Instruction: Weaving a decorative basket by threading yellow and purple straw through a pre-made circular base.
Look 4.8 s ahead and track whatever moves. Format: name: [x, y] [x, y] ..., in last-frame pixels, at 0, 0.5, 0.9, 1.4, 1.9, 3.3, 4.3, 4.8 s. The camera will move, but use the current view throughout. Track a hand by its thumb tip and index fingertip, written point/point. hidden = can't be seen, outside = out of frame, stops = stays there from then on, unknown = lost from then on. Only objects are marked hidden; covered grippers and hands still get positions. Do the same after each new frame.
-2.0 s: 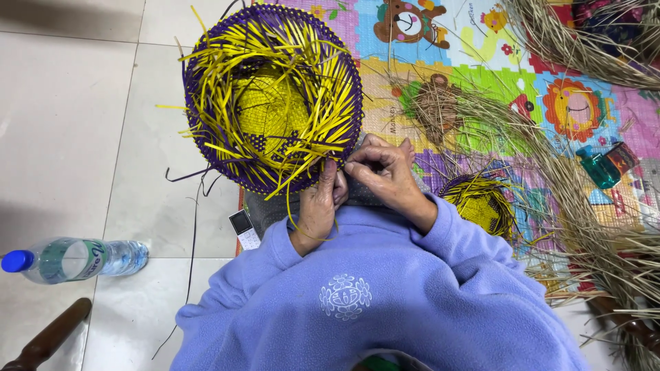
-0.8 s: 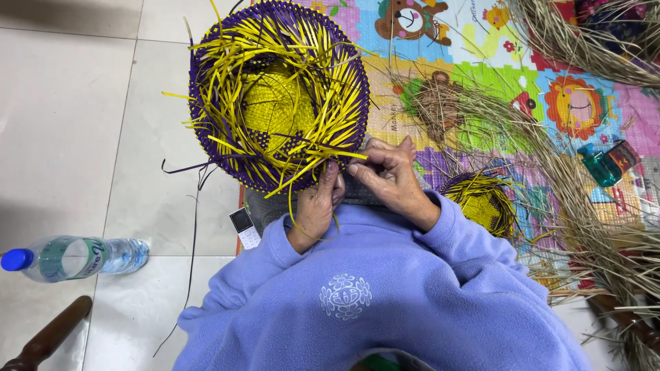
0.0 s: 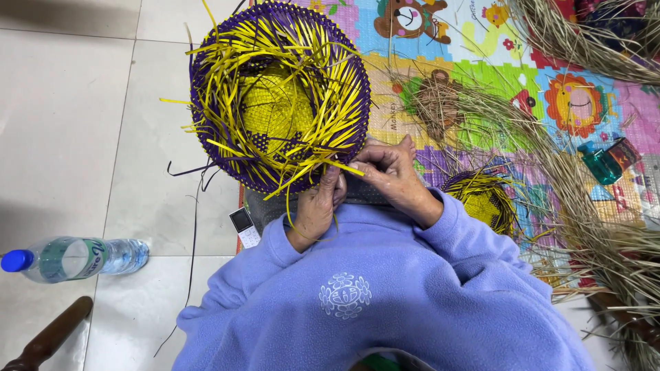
large purple and yellow woven basket: [279, 98] [268, 106] [271, 106] [275, 110] [274, 108] [339, 139] [335, 131] [335, 133]
left hand: [332, 165]/[335, 205] [329, 165]/[336, 204] [346, 174]/[313, 165] [340, 181]/[327, 165] [341, 179]/[331, 171] [288, 201]/[294, 186] [292, 185]/[297, 181] [304, 189]/[301, 187]
right hand: [351, 169]/[350, 171] [347, 170]/[347, 170] [348, 175]/[348, 172] [346, 175]/[347, 174] [351, 179]/[354, 174] [305, 192]/[295, 186] [297, 181]/[298, 179] [306, 170]/[304, 167]

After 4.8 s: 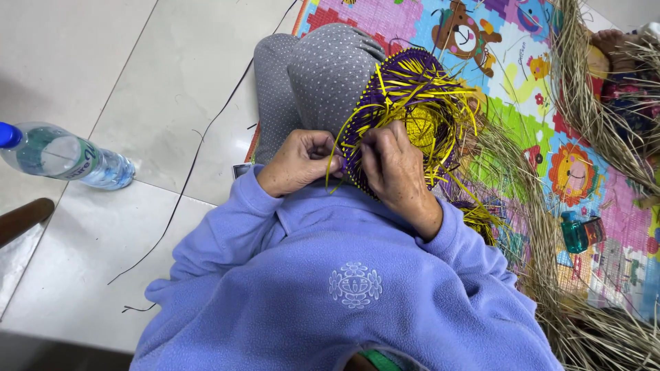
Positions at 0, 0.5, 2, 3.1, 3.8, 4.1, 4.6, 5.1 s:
left hand: [343, 164]/[340, 161] [342, 168]/[343, 165] [344, 162]/[339, 160] [337, 147]/[339, 164] [356, 168]/[346, 168] stops
right hand: [364, 146]/[366, 142] [363, 153]/[362, 143] [367, 140]/[368, 142] [367, 147]/[369, 146] [376, 154]/[388, 139] [387, 151]/[405, 133] [384, 149]/[395, 133] [384, 153]/[395, 131]

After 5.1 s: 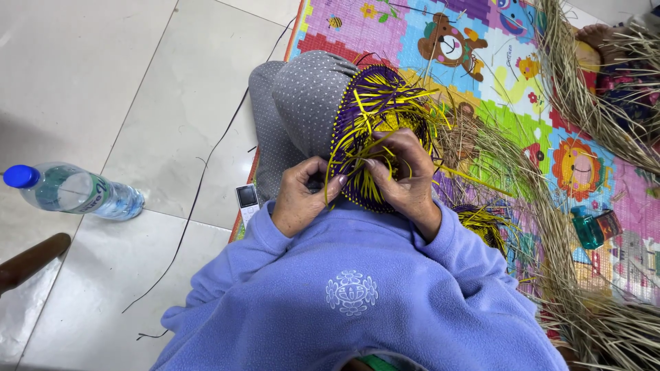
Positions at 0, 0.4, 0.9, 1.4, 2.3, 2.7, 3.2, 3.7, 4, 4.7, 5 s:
large purple and yellow woven basket: [383, 137] [382, 136] [383, 134] [383, 132] [385, 133] [384, 134] [380, 136] [383, 136] [379, 120] [361, 81] [350, 78]
left hand: [346, 180]/[335, 181] [345, 179]/[335, 181] [345, 177]/[334, 180] [343, 175]/[332, 180] [333, 170]/[329, 177] [329, 169]/[328, 178] [333, 176]/[329, 176] [346, 154]/[330, 178] [347, 143]/[337, 164] [342, 162]/[329, 166] [354, 165]/[344, 162]
right hand: [367, 162]/[376, 140] [362, 157]/[364, 152] [360, 155]/[361, 152] [358, 150]/[360, 149] [360, 151]/[361, 150] [359, 154]/[361, 149] [360, 157]/[363, 152] [363, 162]/[365, 155] [373, 166]/[369, 168] [356, 190]/[352, 188] [351, 176]/[351, 175]

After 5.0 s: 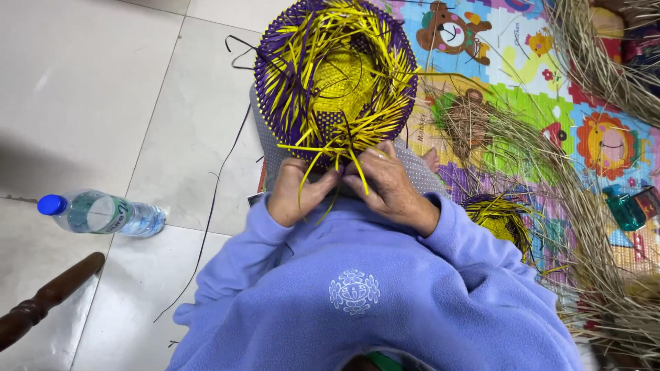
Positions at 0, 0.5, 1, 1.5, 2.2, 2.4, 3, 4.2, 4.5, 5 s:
large purple and yellow woven basket: [336, 82] [342, 85] [315, 82] [316, 88] [300, 112] [300, 112] [297, 112] [301, 109] [304, 105] [310, 104]
left hand: [351, 167]/[342, 164] [350, 165]/[348, 173] [341, 153]/[333, 158] [345, 155]/[350, 173] [358, 174]/[351, 158] [357, 170]/[356, 159] [354, 172]/[354, 161] [355, 174]/[350, 163] [353, 177]/[347, 161] [354, 170]/[357, 158]
right hand: [345, 178]/[346, 177] [351, 184]/[353, 180] [356, 177]/[355, 172] [367, 173]/[368, 168] [374, 165]/[379, 166] [374, 165]/[378, 166] [372, 165]/[373, 165] [373, 168]/[377, 166] stops

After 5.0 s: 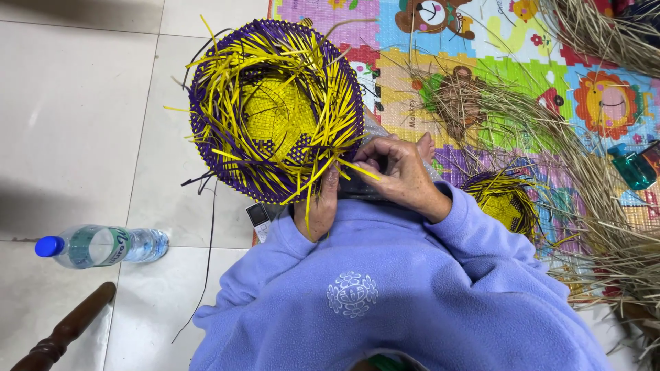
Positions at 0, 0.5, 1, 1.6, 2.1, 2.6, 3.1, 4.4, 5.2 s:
large purple and yellow woven basket: [276, 111] [287, 107] [347, 123] [344, 125] [342, 128] [337, 134] [337, 134] [336, 134] [319, 131]
left hand: [333, 171]/[336, 158] [342, 179]/[334, 154] [304, 173]/[309, 186] [310, 185]/[308, 193] [309, 176]/[308, 185] [308, 173]/[307, 184] [313, 174]/[307, 182] [311, 180]/[310, 187] [290, 165]/[289, 166]
right hand: [355, 168]/[359, 167] [351, 177]/[351, 173] [328, 182]/[317, 170] [323, 177]/[317, 173] [331, 144]/[328, 143] [323, 137]/[320, 135] [321, 146]/[316, 143] [318, 135]/[314, 131] [306, 154]/[324, 126]

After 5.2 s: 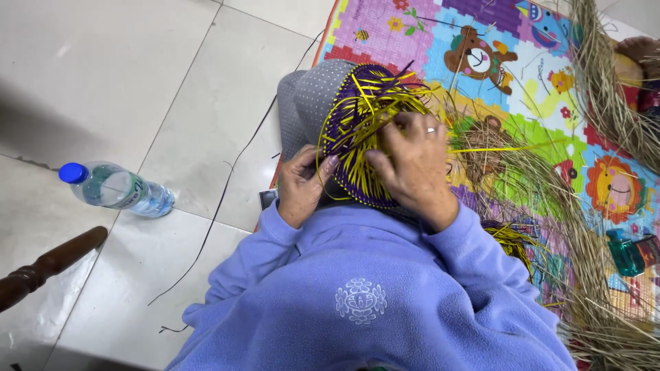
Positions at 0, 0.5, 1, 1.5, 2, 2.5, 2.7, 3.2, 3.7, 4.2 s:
large purple and yellow woven basket: [377, 134] [383, 133] [382, 135] [382, 137] [387, 133] [476, 93] [472, 96] [465, 32] [468, 38] [479, 90]
left hand: [338, 159]/[336, 159] [349, 171]/[350, 168] [340, 162]/[338, 169] [335, 164]/[336, 177] [350, 160]/[356, 167] [411, 95]/[392, 51] [399, 84]/[402, 75] [387, 60]/[395, 44] [377, 65]/[387, 44] [413, 97]/[414, 88]
right hand: [363, 151]/[384, 131] [339, 155]/[355, 147] [344, 149]/[357, 148] [341, 159]/[353, 152] [369, 187]/[386, 134] [524, 137]/[557, 111] [551, 138]/[580, 107] [504, 111]/[539, 87] [529, 69]/[543, 44] [571, 78]/[600, 26]

